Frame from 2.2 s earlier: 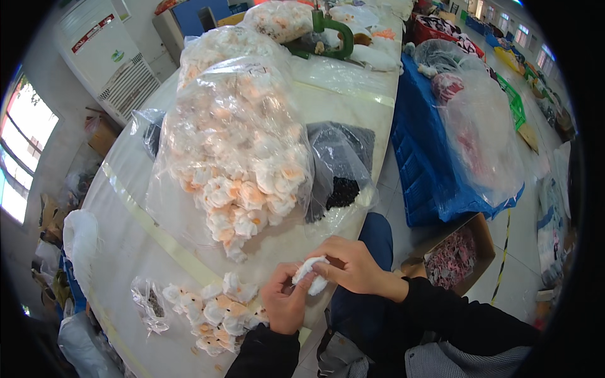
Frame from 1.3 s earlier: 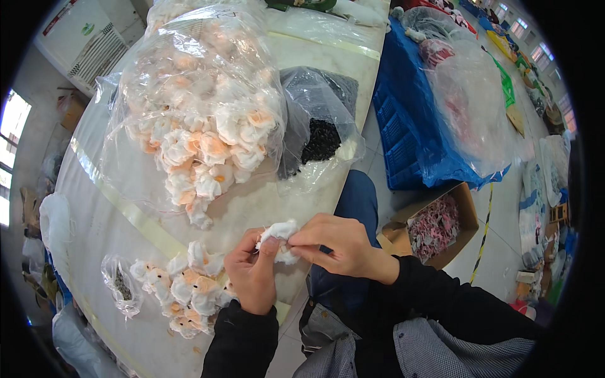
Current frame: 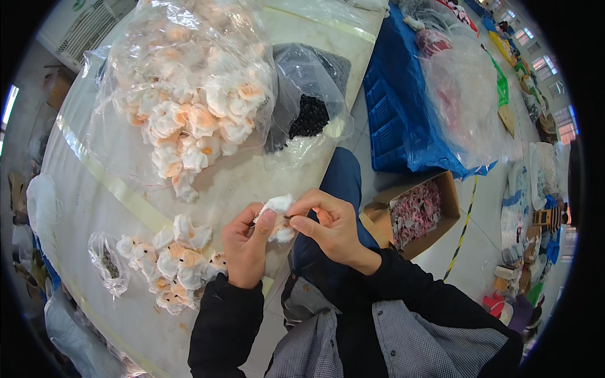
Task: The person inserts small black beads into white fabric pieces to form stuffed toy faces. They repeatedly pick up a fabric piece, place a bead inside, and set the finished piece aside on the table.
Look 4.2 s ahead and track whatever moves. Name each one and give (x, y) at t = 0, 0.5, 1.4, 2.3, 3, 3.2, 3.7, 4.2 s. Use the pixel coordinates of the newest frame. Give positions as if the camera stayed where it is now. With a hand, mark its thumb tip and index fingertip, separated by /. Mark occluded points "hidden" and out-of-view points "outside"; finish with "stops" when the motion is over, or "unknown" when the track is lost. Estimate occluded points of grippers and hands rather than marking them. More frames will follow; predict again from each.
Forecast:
white and peach fabric toy face: (279, 215) (281, 213) (285, 227) (259, 222) (251, 226) (254, 230) (273, 225) (270, 223)
left hand: (267, 213)/(278, 212) (278, 218)/(275, 206) (281, 233)/(276, 210) (251, 221)/(257, 208) (242, 225)/(245, 208) (245, 231)/(251, 215) (262, 228)/(265, 212) (259, 227)/(261, 211)
right hand: (292, 221)/(289, 213) (289, 220)/(291, 210) (291, 221)/(285, 205) (281, 152)/(286, 143) (270, 152)/(275, 145) (278, 149)/(280, 142) (309, 175)/(306, 168) (306, 205)/(303, 196)

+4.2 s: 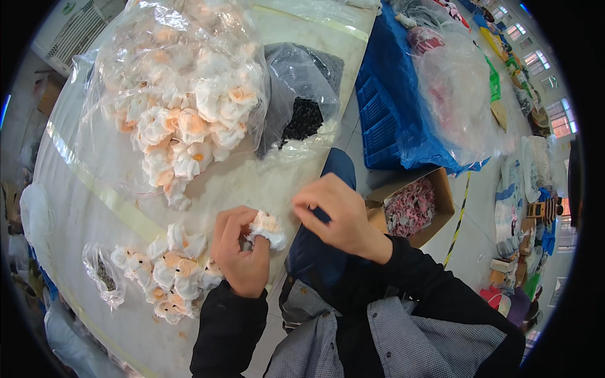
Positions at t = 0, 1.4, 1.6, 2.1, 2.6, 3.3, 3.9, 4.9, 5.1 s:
white and peach fabric toy face: (267, 229) (287, 225) (286, 224) (299, 229) (323, 236) (322, 244) (206, 277) hidden hidden
left hand: (255, 232)/(257, 217) (280, 230)/(288, 227) (283, 230)/(289, 225) (291, 239)/(292, 230) (290, 247)/(302, 229) (297, 258)/(312, 247) (192, 286)/(188, 287) (181, 192)/(161, 189) (166, 201)/(155, 197)
right hand: (302, 209)/(299, 200) (299, 243)/(295, 234) (300, 241)/(296, 232) (303, 233)/(305, 216) (312, 238)/(313, 222) (311, 242)/(317, 233) (278, 231)/(287, 214) (277, 158)/(281, 152) (273, 158)/(277, 149)

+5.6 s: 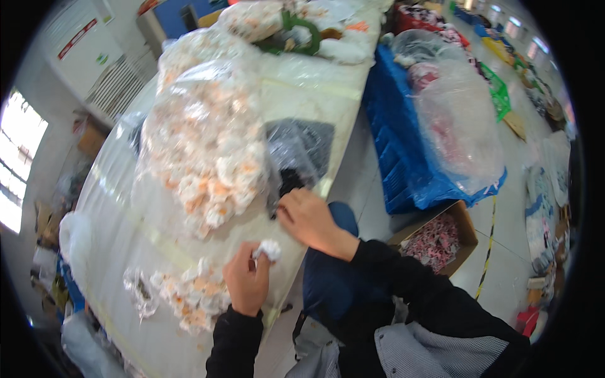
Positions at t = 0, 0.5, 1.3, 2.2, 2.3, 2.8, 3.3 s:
white and peach fabric toy face: (268, 250) (260, 256) (271, 257) (271, 254) (271, 254) (279, 255) (290, 265)
small black bead: hidden hidden (280, 260) (280, 258) (280, 258) (292, 258) hidden
left hand: (261, 253)/(262, 249) (260, 259)/(254, 255) (268, 257)/(272, 255) (266, 258)/(269, 253) (268, 258)/(269, 253) (276, 265)/(274, 254) (278, 274)/(282, 258)
right hand: (281, 213)/(285, 208) (279, 268)/(280, 263) (285, 268)/(284, 257) (283, 264)/(284, 256) (284, 264)/(285, 256) (289, 263)/(290, 251) (299, 263)/(287, 249)

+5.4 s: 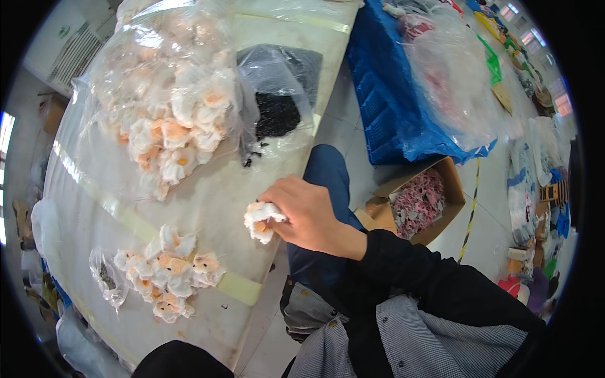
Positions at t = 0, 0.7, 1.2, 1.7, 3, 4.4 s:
white and peach fabric toy face: (262, 220) (263, 216) (273, 212) (243, 225) (260, 220) (264, 216)
right hand: (266, 217)/(266, 203) (269, 213)/(266, 199) (271, 221)/(267, 197) (271, 170)/(272, 154) (270, 255)/(269, 249) (273, 239)/(278, 228)

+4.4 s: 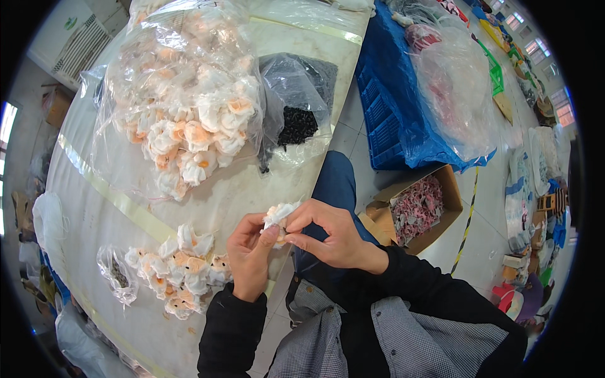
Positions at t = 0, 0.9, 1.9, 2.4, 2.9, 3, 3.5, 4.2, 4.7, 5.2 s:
white and peach fabric toy face: (280, 218) (300, 231) (303, 244) (309, 252) (313, 250) (313, 252) (315, 251) (317, 255) stops
left hand: (274, 228)/(274, 216) (287, 241)/(292, 227) (285, 251)/(296, 234) (287, 256)/(305, 246) (286, 255)/(302, 245) (288, 257)/(303, 249) (289, 255)/(306, 247) (299, 259)/(314, 248) (287, 256)/(298, 243) (294, 259)/(311, 247)
right hand: (289, 240)/(293, 230) (291, 234)/(285, 209) (303, 240)/(294, 224) (307, 239)/(297, 227) (308, 240)/(300, 226) (307, 243)/(303, 227) (307, 242)/(308, 229) (311, 248)/(310, 236) (310, 248)/(306, 234) (310, 252)/(306, 233)

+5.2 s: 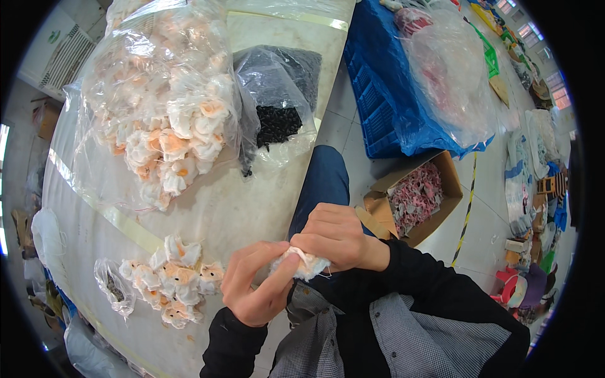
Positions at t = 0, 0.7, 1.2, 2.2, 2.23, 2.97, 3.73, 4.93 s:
white and peach fabric toy face: (304, 263) (307, 264) (305, 262) (282, 260) (283, 260) (281, 246) (267, 245) (116, 245)
left hand: (284, 266)/(298, 256) (286, 268)/(296, 259) (292, 266)/(294, 252) (267, 255)/(275, 249) (265, 255)/(274, 249) (266, 246)/(270, 233) (253, 243)/(254, 229) (114, 254)/(104, 236)
right hand: (300, 258)/(294, 239) (294, 264)/(297, 242) (302, 262)/(303, 250) (287, 257)/(280, 247) (287, 257)/(278, 246) (290, 253)/(280, 241) (283, 269)/(277, 253) (296, 220)/(300, 227)

